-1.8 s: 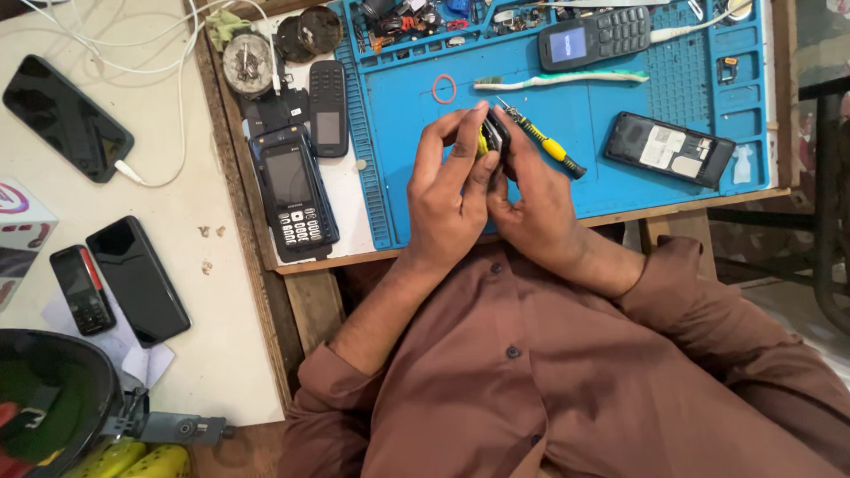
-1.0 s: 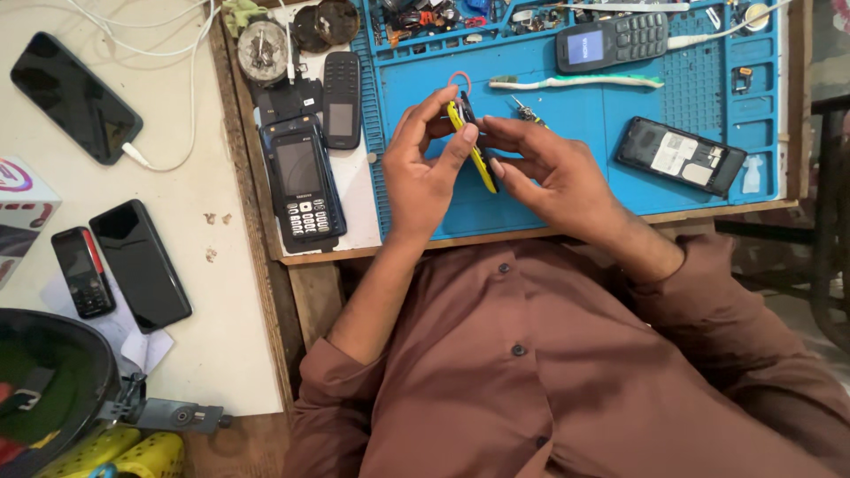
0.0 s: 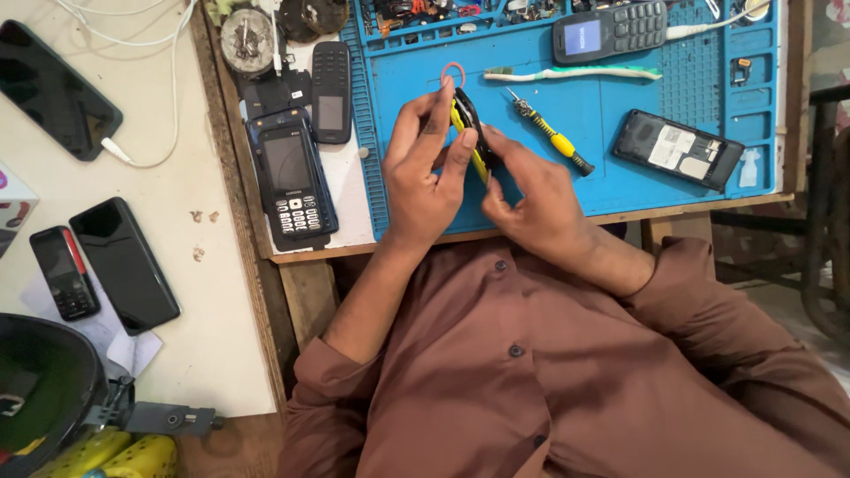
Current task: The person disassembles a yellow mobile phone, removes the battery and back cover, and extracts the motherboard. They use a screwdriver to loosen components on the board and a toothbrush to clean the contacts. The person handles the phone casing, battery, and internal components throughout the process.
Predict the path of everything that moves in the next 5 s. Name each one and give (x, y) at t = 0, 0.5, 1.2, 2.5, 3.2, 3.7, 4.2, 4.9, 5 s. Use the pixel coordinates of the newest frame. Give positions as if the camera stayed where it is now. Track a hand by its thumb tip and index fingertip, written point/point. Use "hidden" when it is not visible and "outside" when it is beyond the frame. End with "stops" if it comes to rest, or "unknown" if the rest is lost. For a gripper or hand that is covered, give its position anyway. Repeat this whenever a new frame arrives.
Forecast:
yellow phone housing: (471, 146) (473, 137) (451, 136) (458, 139) (448, 139) stops
left hand: (475, 131)/(450, 80) (480, 135)/(462, 82) (481, 162)/(442, 85) (483, 154)/(447, 92) (472, 152)/(426, 91) (457, 147)/(415, 85) stops

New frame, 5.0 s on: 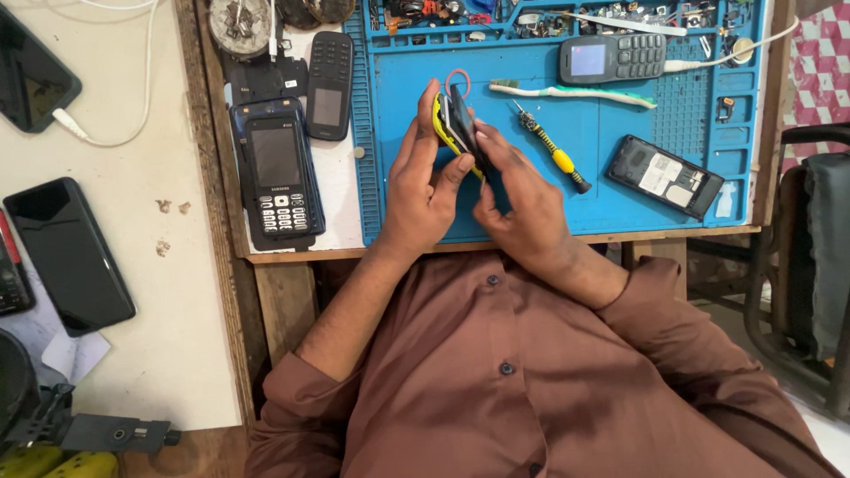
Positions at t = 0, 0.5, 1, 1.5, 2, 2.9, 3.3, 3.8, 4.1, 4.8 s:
yellow phone housing: (452, 143) (461, 138) (424, 160) (404, 174) (376, 179) (400, 162) (396, 161) (396, 166) (412, 164) (452, 167)
black phone front cover with gold keypad: (469, 133) (487, 118) (534, 107) (532, 152) (518, 147) stops
small LCD screen: hidden (456, 117) (437, 140) (413, 156) (379, 158) (407, 143) (403, 140) (403, 145) (419, 146) (462, 151)
blue phone motherboard: hidden (465, 150) (425, 170) (405, 183) (377, 192) (402, 171) (398, 171) (399, 174) (414, 173) (452, 177)
left hand: (474, 155)/(430, 84) (451, 142)/(429, 89) (427, 157)/(404, 102) (400, 170)/(383, 117) (389, 171)/(364, 126) (399, 156)/(373, 116) (393, 154)/(370, 115) (393, 157)/(370, 118) (410, 158)/(388, 118) (441, 167)/(433, 120)
right hand: (489, 185)/(484, 132) (504, 169)/(506, 121) (575, 138)/(576, 99) (559, 189)/(564, 148) (598, 165)/(593, 143) (477, 197)/(467, 175) (448, 197)/(437, 185) (572, 192)/(573, 178) (598, 195)/(592, 182) (474, 201)/(487, 129)

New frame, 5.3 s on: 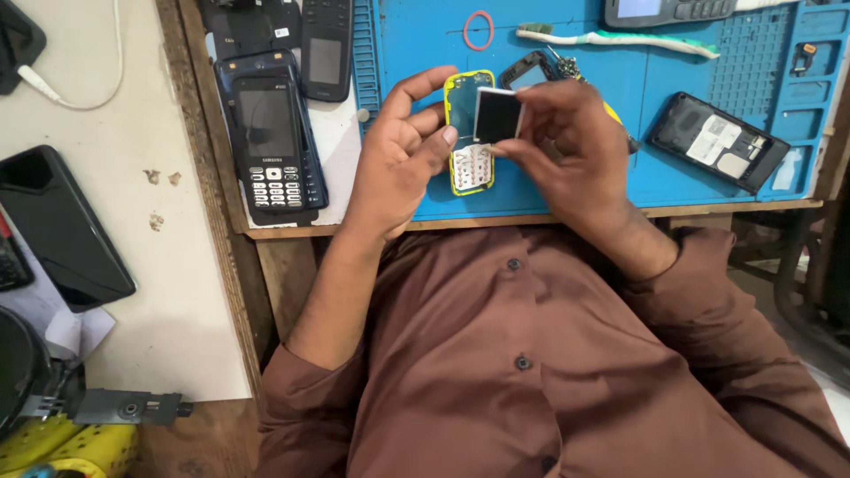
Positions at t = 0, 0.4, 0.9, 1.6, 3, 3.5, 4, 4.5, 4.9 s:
yellow phone housing: (469, 133) (474, 134) (478, 135) (492, 147) (489, 147) (491, 150) (488, 150) (481, 150) (479, 150)
small LCD screen: (498, 117) (559, 95) (547, 105) (501, 126) (494, 120) (494, 123) (489, 124) (480, 129) (479, 129)
blue phone motherboard: (467, 134) (474, 134) (478, 135) (491, 156) (490, 157) (491, 158) (488, 158) (482, 160) (481, 160)
left hand: (455, 130)/(451, 72) (458, 131)/(459, 71) (462, 133)/(466, 70) (476, 145)/(483, 84) (478, 138)/(478, 83) (481, 144)/(479, 88) (479, 143)/(476, 88) (478, 134)/(474, 94) (475, 137)/(467, 95)
right hand: (496, 144)/(526, 98) (561, 112)/(598, 65) (555, 115)/(570, 105) (512, 134)/(524, 130) (500, 139)/(516, 107) (504, 144)/(505, 91) (504, 147)/(508, 81) (546, 116)/(554, 72) (623, 113)/(639, 91)

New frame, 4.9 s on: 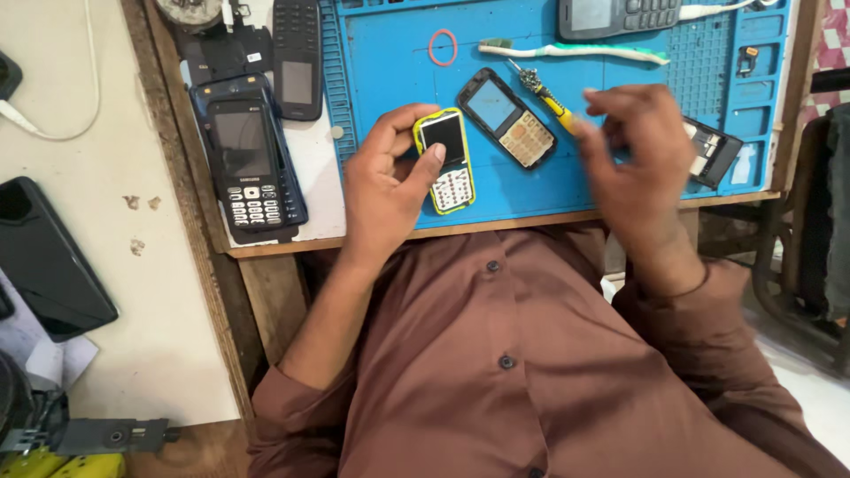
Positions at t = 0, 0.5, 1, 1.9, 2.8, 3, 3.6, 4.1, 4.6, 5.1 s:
yellow phone housing: (445, 161) (421, 155) (418, 155) (418, 156) (417, 156) (417, 155) (421, 155) (421, 156) (446, 153) (464, 147)
small LCD screen: (444, 141) (411, 135) (411, 133) (413, 130) (413, 129) (414, 128) (417, 129) (417, 130) (432, 137) (431, 132)
blue phone motherboard: (448, 170) (424, 165) (422, 163) (423, 160) (422, 160) (422, 159) (425, 159) (426, 160) (450, 165) (437, 158)
left hand: (440, 149)/(430, 110) (409, 140)/(395, 104) (409, 140)/(397, 105) (412, 139)/(395, 102) (412, 139)/(395, 102) (413, 140)/(398, 102) (416, 141)/(400, 101) (416, 142)/(402, 101) (426, 149)/(404, 104) (434, 136)/(428, 85)
right hand: (577, 120)/(590, 98) (554, 129)/(566, 106) (532, 158)/(527, 132) (462, 212)/(451, 193) (460, 200)/(456, 190) (459, 200)/(458, 191) (463, 199)/(456, 188) (467, 199)/(459, 191) (488, 193)/(498, 142) (477, 199)/(490, 158)

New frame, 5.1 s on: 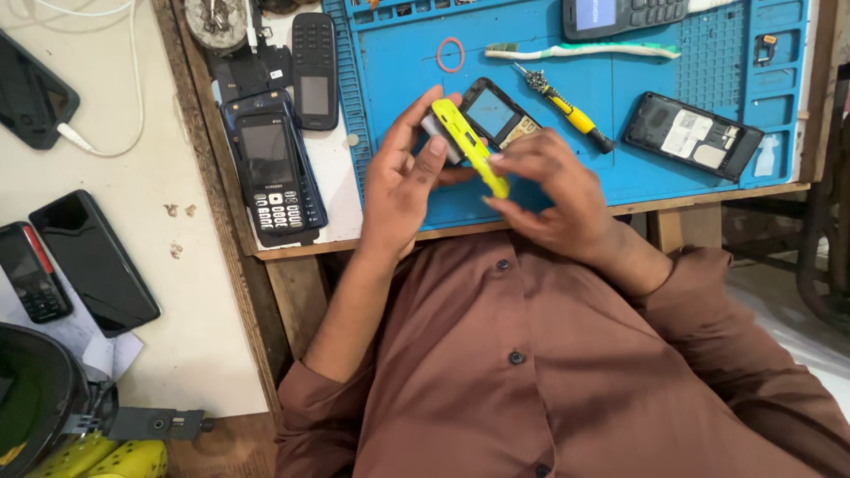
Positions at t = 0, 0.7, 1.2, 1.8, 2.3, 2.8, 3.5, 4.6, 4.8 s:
yellow phone housing: (470, 149) (500, 123) (517, 104) (532, 118) (645, 52) (628, 83) (639, 81) stops
small LCD screen: (440, 135) hidden hidden hidden hidden hidden (410, 138) (414, 154) (413, 135)
left hand: (443, 139)/(437, 90) (415, 142)/(413, 93) (415, 160)/(415, 93) (422, 154)/(420, 100) (427, 161)/(432, 106) (429, 159)/(425, 102) (430, 155)/(413, 104) (434, 159)/(427, 111) (436, 156)/(424, 114)
right hand: (487, 199)/(496, 158) (536, 152)/(542, 129) (573, 115)/(586, 99) (590, 102)/(597, 96) (705, 49)/(718, 40) (684, 94)/(689, 83) (465, 229)/(461, 202) (479, 207)/(479, 198) (484, 203)/(490, 196)

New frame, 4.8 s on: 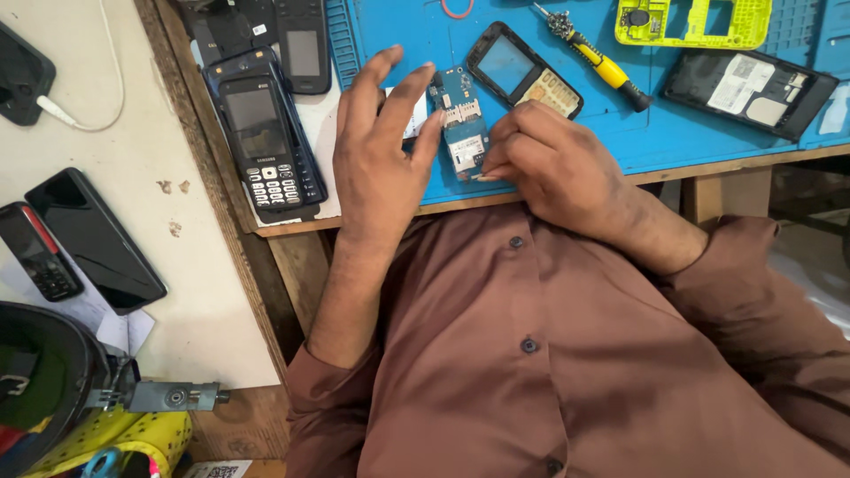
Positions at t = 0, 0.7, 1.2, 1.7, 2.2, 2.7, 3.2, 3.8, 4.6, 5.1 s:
blue phone motherboard: (462, 122) (489, 122) (474, 107) (460, 91) (464, 89) (467, 86) (469, 85) (479, 90) stops
left hand: (441, 118)/(425, 68) (481, 136)/(403, 70) (485, 128)/(438, 48) (476, 123)/(421, 34) (477, 119)/(424, 29) (480, 116)/(427, 25) (478, 117)/(427, 25) (486, 124)/(442, 32) (498, 127)/(453, 43) (494, 126)/(455, 48)
right hand: (495, 172)/(501, 164) (556, 150)/(546, 152) (518, 157)/(525, 145) (494, 166)/(521, 117) (506, 160)/(516, 124) (503, 162)/(515, 126) (501, 162)/(513, 126) (505, 152)/(513, 142) (527, 147)/(515, 145) (516, 156)/(514, 146)

